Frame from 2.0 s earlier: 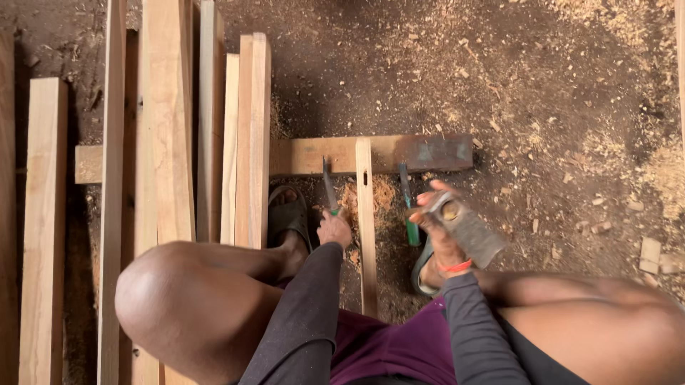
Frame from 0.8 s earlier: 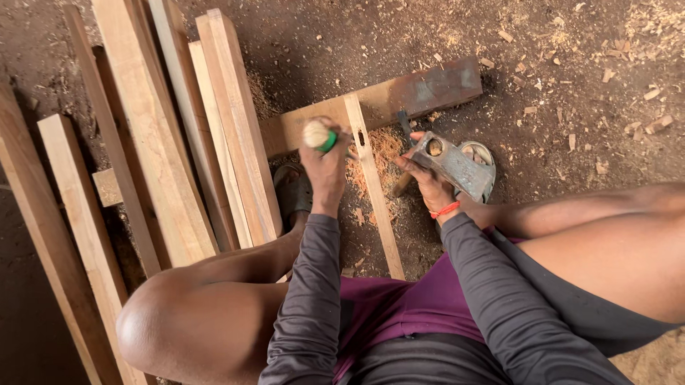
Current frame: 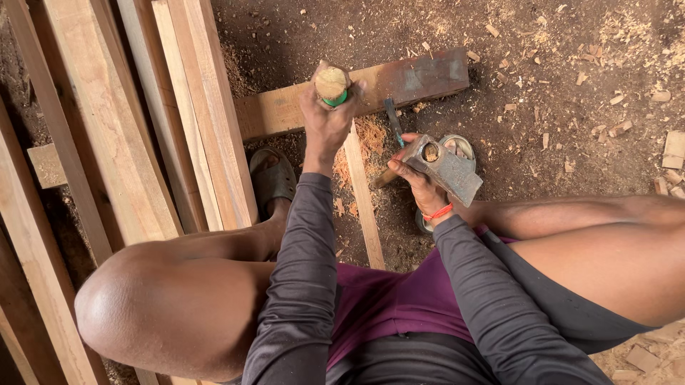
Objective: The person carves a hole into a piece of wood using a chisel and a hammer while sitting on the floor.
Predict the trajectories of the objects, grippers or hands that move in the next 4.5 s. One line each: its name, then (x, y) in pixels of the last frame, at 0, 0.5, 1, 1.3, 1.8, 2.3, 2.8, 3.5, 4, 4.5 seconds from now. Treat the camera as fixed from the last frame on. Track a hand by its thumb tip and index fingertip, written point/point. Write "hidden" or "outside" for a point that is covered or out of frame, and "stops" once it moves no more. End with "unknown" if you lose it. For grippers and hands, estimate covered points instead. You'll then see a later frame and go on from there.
chisel with bright green handle and pointed blade: (333, 89) (335, 90) (365, 94) (344, 87) (351, 95) (345, 108) hidden hidden hidden (334, 94)
adze-style hammer with wooden handle: (445, 168) (445, 166) (444, 169) (444, 169) (465, 102) (430, 46) (387, 70) (375, 91) (370, 107) (526, 46)
left hand: (366, 85)/(358, 80) (365, 85)/(356, 84) (390, 93)/(379, 79) (370, 87)/(365, 83) (378, 92)/(369, 89) (350, 105)/(342, 98) (362, 116)/(345, 102) (359, 117)/(359, 107) (362, 118)/(344, 97) (367, 81)/(351, 80)
right hand: (393, 164)/(405, 139) (392, 162)/(403, 138) (391, 165)/(402, 140) (390, 167)/(401, 142) (400, 135)/(401, 83) (350, 123)/(366, 83) (343, 139)/(356, 64) (334, 139)/(348, 75) (346, 151)/(348, 105) (431, 65)/outside

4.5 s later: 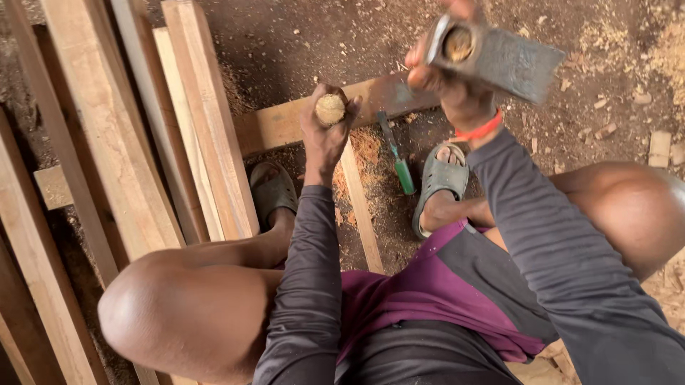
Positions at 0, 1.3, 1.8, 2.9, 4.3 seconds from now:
chisel with bright green handle and pointed blade: (330, 111) (323, 97) (338, 81) hidden (340, 108)
adze-style hammer with wooden handle: (497, 59) (509, 82) (515, 90) (409, 82) (415, 62)
left hand: (359, 98)/(345, 97) (352, 87)/(341, 92) (362, 74)/(353, 70) (345, 94)/(324, 73) (357, 111)/(351, 103)
right hand: (417, 78)/(433, 6) (459, 69)/(451, 73) (456, 74)/(447, 67) (357, 117)/(366, 83) (359, 120)/(361, 89)

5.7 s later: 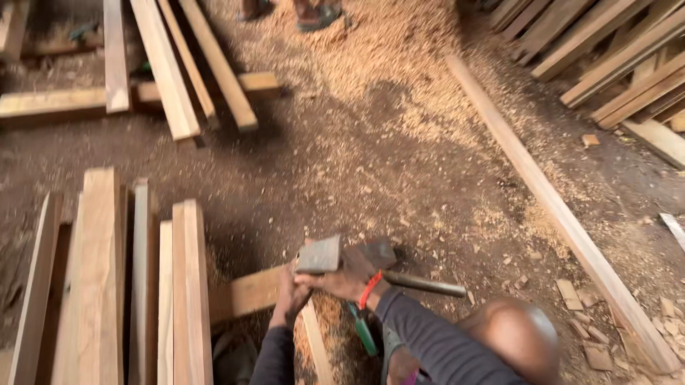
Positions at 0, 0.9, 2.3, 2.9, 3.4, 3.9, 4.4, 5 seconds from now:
chisel with bright green handle and pointed blade: hidden (362, 147) (285, 238) stops
chisel with dark green handle and flat blade: (361, 325) (361, 325) (361, 325) (361, 325) (361, 325) (363, 246) (346, 180) (304, 183)
adze-style hammer with wooden handle: (320, 257) (464, 139) (444, 208) (462, 191) (460, 213) (468, 206) (464, 208) (454, 204)
narrow pale wood strip with a slot: (317, 342) (317, 342) (327, 282) (339, 282) (325, 279) stops
left hand: (289, 259)/(309, 256) (380, 148)/(375, 133) (334, 258)/(318, 245) (344, 265)/(326, 248) (354, 260)/(352, 232) (368, 276)/(377, 261) (361, 205)/(342, 191) (344, 194)/(331, 194)
right hand: (299, 281)/(300, 253) (407, 151)/(409, 105) (410, 191)/(420, 175) (428, 169)/(436, 157) (434, 190)/(437, 187) (442, 187)/(443, 184) (436, 188)/(438, 185) (426, 187)/(430, 184)

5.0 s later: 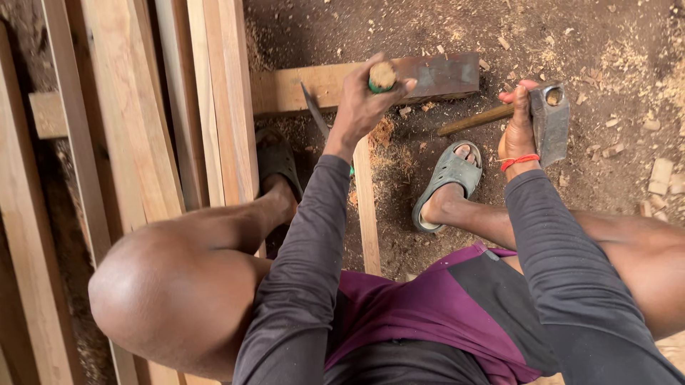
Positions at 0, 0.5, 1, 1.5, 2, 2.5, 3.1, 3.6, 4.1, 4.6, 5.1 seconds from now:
chisel with dark green handle and flat blade: (381, 78) (389, 86) (392, 87) (393, 86) (387, 86) (391, 91) (373, 93) (366, 97) (360, 95) (368, 85) (381, 83)
adze-style hammer with wooden handle: (550, 122) (558, 117) (556, 116) (554, 115) (550, 115) (531, 104) (468, 212) (520, 130) (531, 176) (599, 144) (583, 101)
left hand: (413, 86)/(393, 80) (411, 99)/(395, 68) (413, 104)/(407, 76) (412, 101)/(404, 75) (407, 99)/(397, 70) (409, 107)/(396, 71) (393, 111)/(383, 75) (392, 109)/(380, 107) (387, 108)/(375, 106) (393, 101)/(381, 81) (406, 96)/(397, 82)
right hand: (521, 91)/(525, 85) (528, 89)/(527, 82) (526, 86)/(526, 82) (522, 87)/(524, 81) (518, 88)/(519, 83) (485, 88)/(501, 69) (505, 98)/(514, 78) (448, 128)/(478, 84) (406, 170)/(450, 81) (450, 150)/(510, 60) (506, 126)/(548, 129)

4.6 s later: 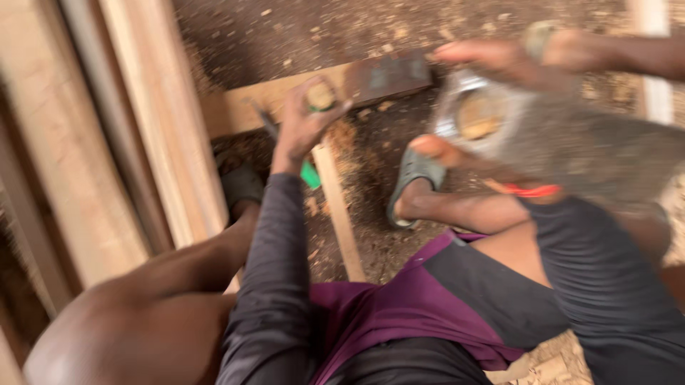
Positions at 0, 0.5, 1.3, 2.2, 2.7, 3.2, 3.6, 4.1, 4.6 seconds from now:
chisel with dark green handle and flat blade: (320, 98) (333, 94) (336, 95) (343, 95) (337, 95) (339, 97) (342, 98) (328, 103) hidden
adze-style hammer with wooden handle: (546, 134) (524, 91) (510, 88) (513, 92) (505, 92) (491, 94) (477, 90) (387, 92) (380, 95)
left hand: (348, 111)/(333, 93) (360, 104)/(349, 91) (361, 103)/(346, 82) (366, 108)/(351, 84) (359, 104)/(338, 80) (360, 102)/(349, 96) (363, 106)/(349, 95) (358, 114)/(336, 79) (342, 115)/(326, 85)
right hand: (409, 157)/(450, 63) (459, 125)/(498, 121) (461, 125)/(507, 135) (465, 116)/(508, 132) (458, 119)/(497, 126) (441, 122)/(486, 128) (425, 117)/(464, 128) (331, 124)/(345, 108) (318, 126)/(333, 98)

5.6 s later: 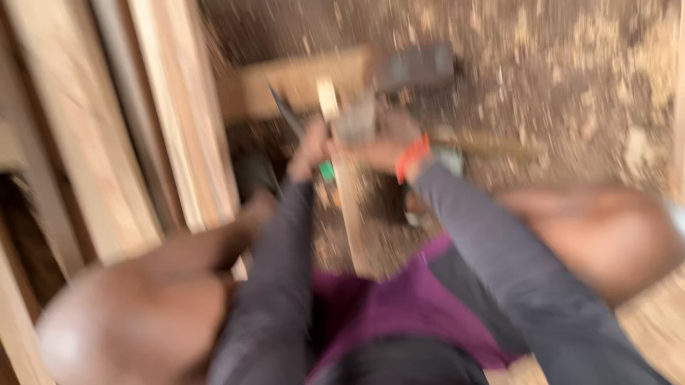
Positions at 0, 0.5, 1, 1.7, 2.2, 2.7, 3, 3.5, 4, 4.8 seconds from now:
chisel with dark green handle and flat blade: hidden (344, 112) (365, 111) (367, 110) (368, 119) hidden hidden hidden (349, 134) (325, 89)
adze-style hammer with wooden handle: (356, 121) (440, 131) (457, 132) (453, 129) (487, 115) (404, 120) (432, 120) (377, 123) (436, 130) (440, 129)
left hand: (350, 134)/(346, 109) (370, 116)/(360, 116) (386, 120)/(369, 92) (386, 121)/(372, 91) (386, 128)/(378, 105) (374, 140)/(356, 104) (357, 139)/(338, 112) (362, 148)/(345, 111) (369, 140)/(368, 131) (354, 83)/(338, 77)
right hand: (337, 146)/(348, 112) (390, 123)/(399, 94) (413, 117)/(420, 103) (410, 117)/(416, 100) (401, 130)/(406, 123) (340, 143)/(361, 111) (344, 151)/(352, 108) (335, 156)/(351, 116) (393, 125)/(398, 91) (400, 122)/(401, 101)

